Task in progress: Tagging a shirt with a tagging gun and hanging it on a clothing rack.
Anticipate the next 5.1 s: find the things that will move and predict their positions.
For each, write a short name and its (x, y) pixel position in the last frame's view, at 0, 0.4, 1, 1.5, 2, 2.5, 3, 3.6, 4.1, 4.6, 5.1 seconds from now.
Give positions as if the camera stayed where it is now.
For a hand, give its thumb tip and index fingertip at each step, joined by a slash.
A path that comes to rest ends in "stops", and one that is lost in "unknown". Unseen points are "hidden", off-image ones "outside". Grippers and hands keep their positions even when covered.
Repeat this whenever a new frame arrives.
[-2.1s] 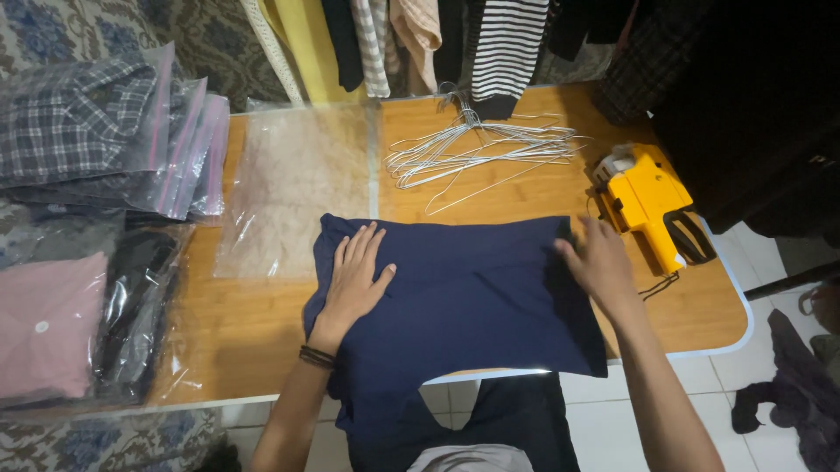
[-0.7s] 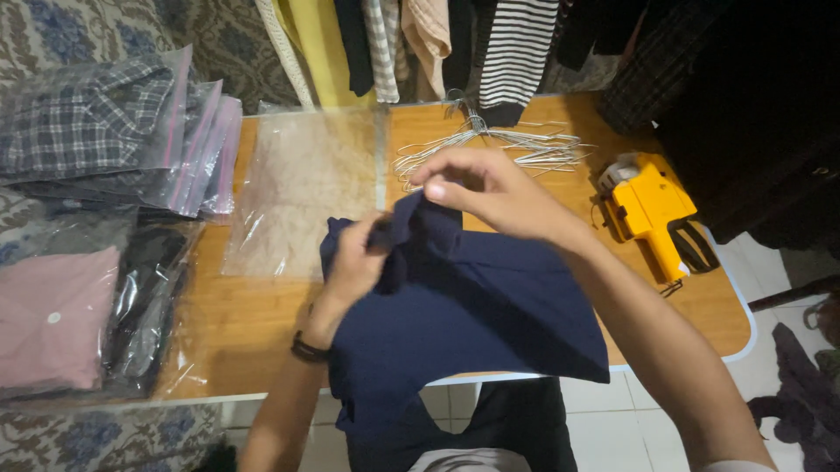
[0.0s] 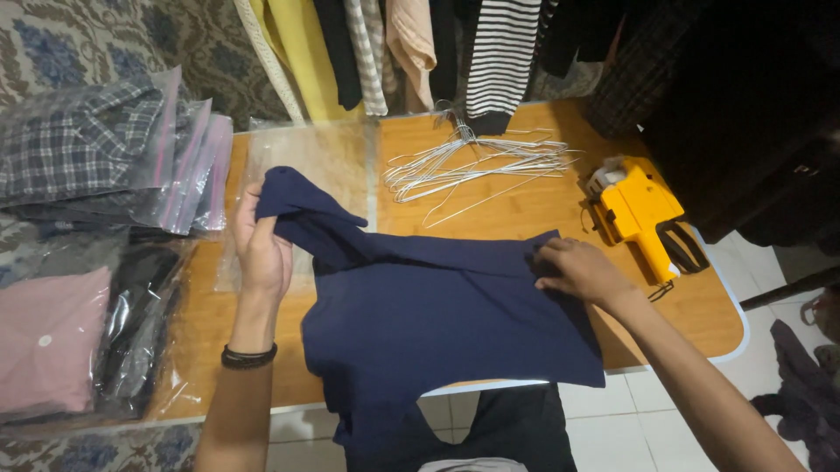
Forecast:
navy long-sleeve shirt: (440, 315) (441, 307) (445, 289) (443, 278) (449, 282) (447, 283) (470, 271) (505, 261) (486, 179) (479, 237) (433, 332)
left hand: (274, 196)/(274, 186) (280, 181)/(267, 153) (324, 104)/(314, 82) (323, 202)/(339, 191) (335, 234)/(341, 225) (335, 199)/(339, 189) (341, 172)/(349, 153) (341, 118)/(340, 110) (299, 16)/(288, 16) (292, 220)/(288, 211) (270, 270)/(265, 254)
right hand: (536, 290)/(536, 258) (552, 217)/(551, 213) (543, 194)/(543, 191) (380, 336)/(370, 321) (317, 362)/(313, 339) (324, 348)/(331, 344) (436, 295)/(432, 309) (588, 235)/(571, 240) (669, 130)/(660, 148) (670, 180)/(682, 204) (609, 213)/(606, 227)

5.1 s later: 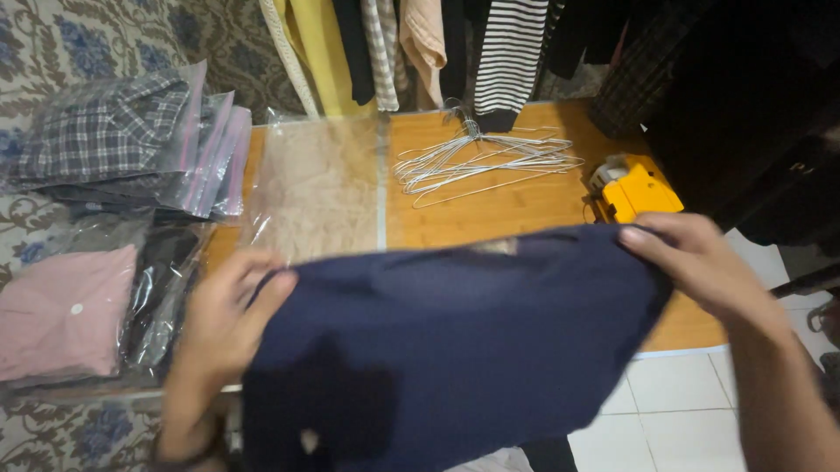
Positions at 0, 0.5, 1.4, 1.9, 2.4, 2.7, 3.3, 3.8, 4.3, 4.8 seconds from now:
navy long-sleeve shirt: (446, 351) (453, 312) (460, 324) stops
yellow tagging gun: (639, 195) (639, 195) (639, 195) (639, 195) (660, 203) (658, 207) (627, 196) (480, 230) (466, 229) (468, 231)
left hand: (288, 283)/(283, 266) (330, 225)/(320, 221) (375, 240)/(376, 234) (396, 253)/(395, 247) (395, 251)/(396, 250) (393, 251)/(395, 250) (393, 249)/(395, 237) (439, 256)/(433, 251) (439, 268)/(432, 274) (430, 268)/(427, 277)
right hand: (628, 238)/(624, 251) (559, 208)/(562, 207) (533, 228)/(535, 223) (555, 236)/(558, 226) (626, 246)/(685, 226) (632, 257)/(686, 225) (643, 252)/(666, 202) (524, 285)/(512, 252) (519, 290)/(497, 253) (526, 294)/(495, 254)

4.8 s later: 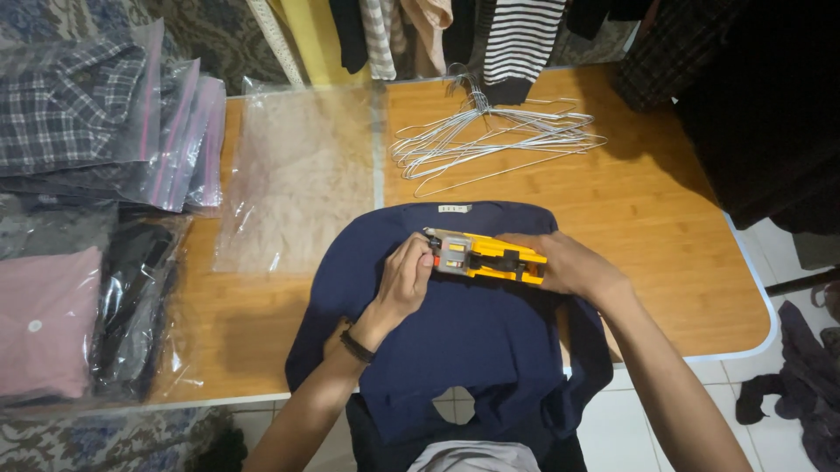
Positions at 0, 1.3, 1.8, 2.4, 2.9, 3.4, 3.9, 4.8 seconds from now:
left hand: (428, 252)/(425, 260) (433, 254)/(422, 269) (437, 258)/(422, 270) (429, 257)/(423, 266) (428, 254)/(428, 262) (431, 263)/(427, 268) (430, 262)/(426, 268) (417, 248)/(421, 242)
right hand: (530, 277)/(497, 235) (529, 278)/(500, 236) (529, 279)/(499, 238) (530, 283)/(500, 238) (533, 278)/(501, 236) (538, 279)/(502, 236) (533, 279)/(502, 235) (533, 285)/(540, 266)

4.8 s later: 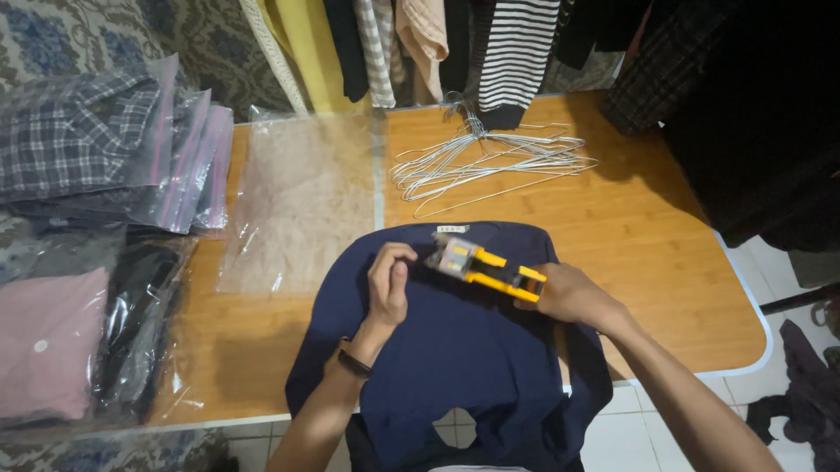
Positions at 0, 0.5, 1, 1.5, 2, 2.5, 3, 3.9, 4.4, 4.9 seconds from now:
yellow tagging gun: (488, 270) (475, 262) (459, 267) (456, 268) (456, 270) (460, 281) (564, 273) (641, 219) (645, 217) (647, 216)
left hand: (412, 265)/(416, 259) (428, 268)/(424, 243) (423, 265)/(422, 244) (424, 268)/(421, 248) (426, 268)/(421, 248) (431, 269)/(424, 241) stops
right hand: (526, 300)/(532, 282) (468, 311)/(463, 305) (447, 312)/(450, 306) (448, 309)/(452, 316) (445, 306)/(450, 318) (453, 319)/(457, 332) (570, 322)/(566, 316) (650, 265)/(682, 239) (657, 262)/(688, 233) (656, 263)/(690, 231)

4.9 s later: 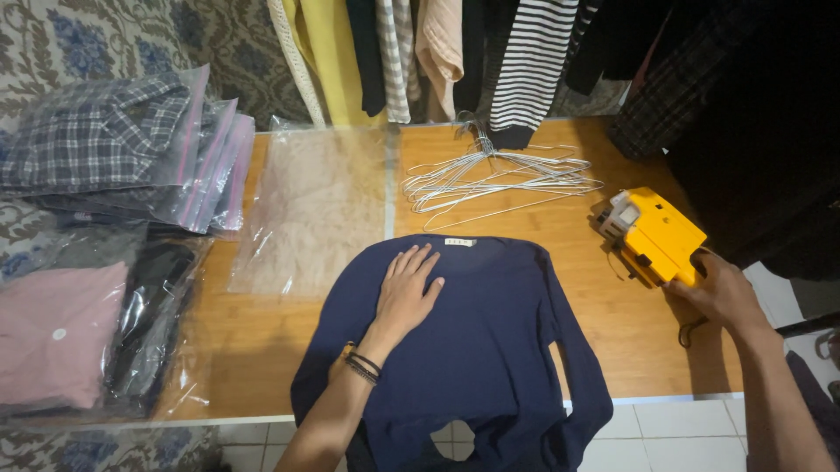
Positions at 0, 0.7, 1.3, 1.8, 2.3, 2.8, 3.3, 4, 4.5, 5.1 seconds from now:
white wire hanger: (495, 198) (495, 198) (491, 197) (491, 193) (502, 196) (504, 196) (494, 190) (488, 201) (485, 264) (496, 269)
left hand: (441, 280)/(435, 255) (435, 253)/(430, 235) (437, 228)/(427, 212) (434, 221)/(428, 220) (440, 228)/(428, 240) (439, 221)/(428, 238) (428, 222)/(417, 240) (432, 261)/(435, 280) (465, 303)/(456, 303) (431, 277)/(402, 247)
right hand: (666, 285)/(701, 254) (683, 289)/(719, 249) (547, 308)/(563, 281) (545, 308)/(559, 284) (547, 305)/(561, 283) (547, 306)/(560, 283) (545, 306)/(557, 283) (481, 233)/(514, 203) (492, 225)/(480, 207) (514, 243)/(476, 274)

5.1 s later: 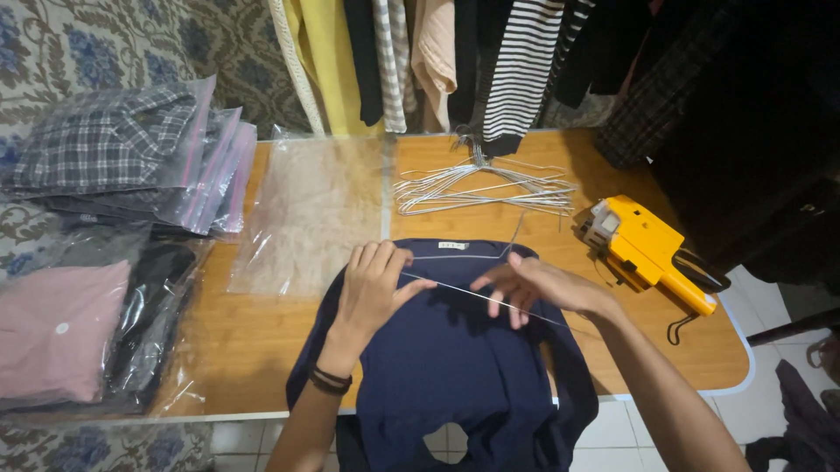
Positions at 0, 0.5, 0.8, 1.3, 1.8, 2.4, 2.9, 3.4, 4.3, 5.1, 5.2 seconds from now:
navy long-sleeve shirt: (453, 345) (453, 345) (453, 345) (453, 343) (445, 340) (450, 348) (450, 342) (453, 336) (458, 341) (456, 318) (454, 316)
white wire hanger: (496, 278) (493, 246) (512, 200) (485, 149) (456, 193) (471, 244) (488, 247) (491, 245) (477, 238) (466, 198) (456, 188)
left hand: (433, 285)/(405, 256) (424, 274)/(394, 239) (397, 258)/(387, 241) (414, 242)/(407, 235) (401, 234)/(398, 227) (378, 237)/(383, 238) (353, 231)/(360, 230) (359, 228)/(359, 227) (433, 234)/(424, 229) (364, 212)/(359, 208) (351, 207)/(345, 205)
right hand: (513, 253)/(477, 283) (508, 217)/(504, 228) (538, 175)/(530, 193) (510, 146)/(503, 158) (463, 170)/(461, 188) (497, 211)/(498, 231) (526, 225)/(525, 241) (529, 221)/(527, 237) (478, 218)/(479, 226) (527, 196)/(538, 177) (539, 191)/(557, 189)

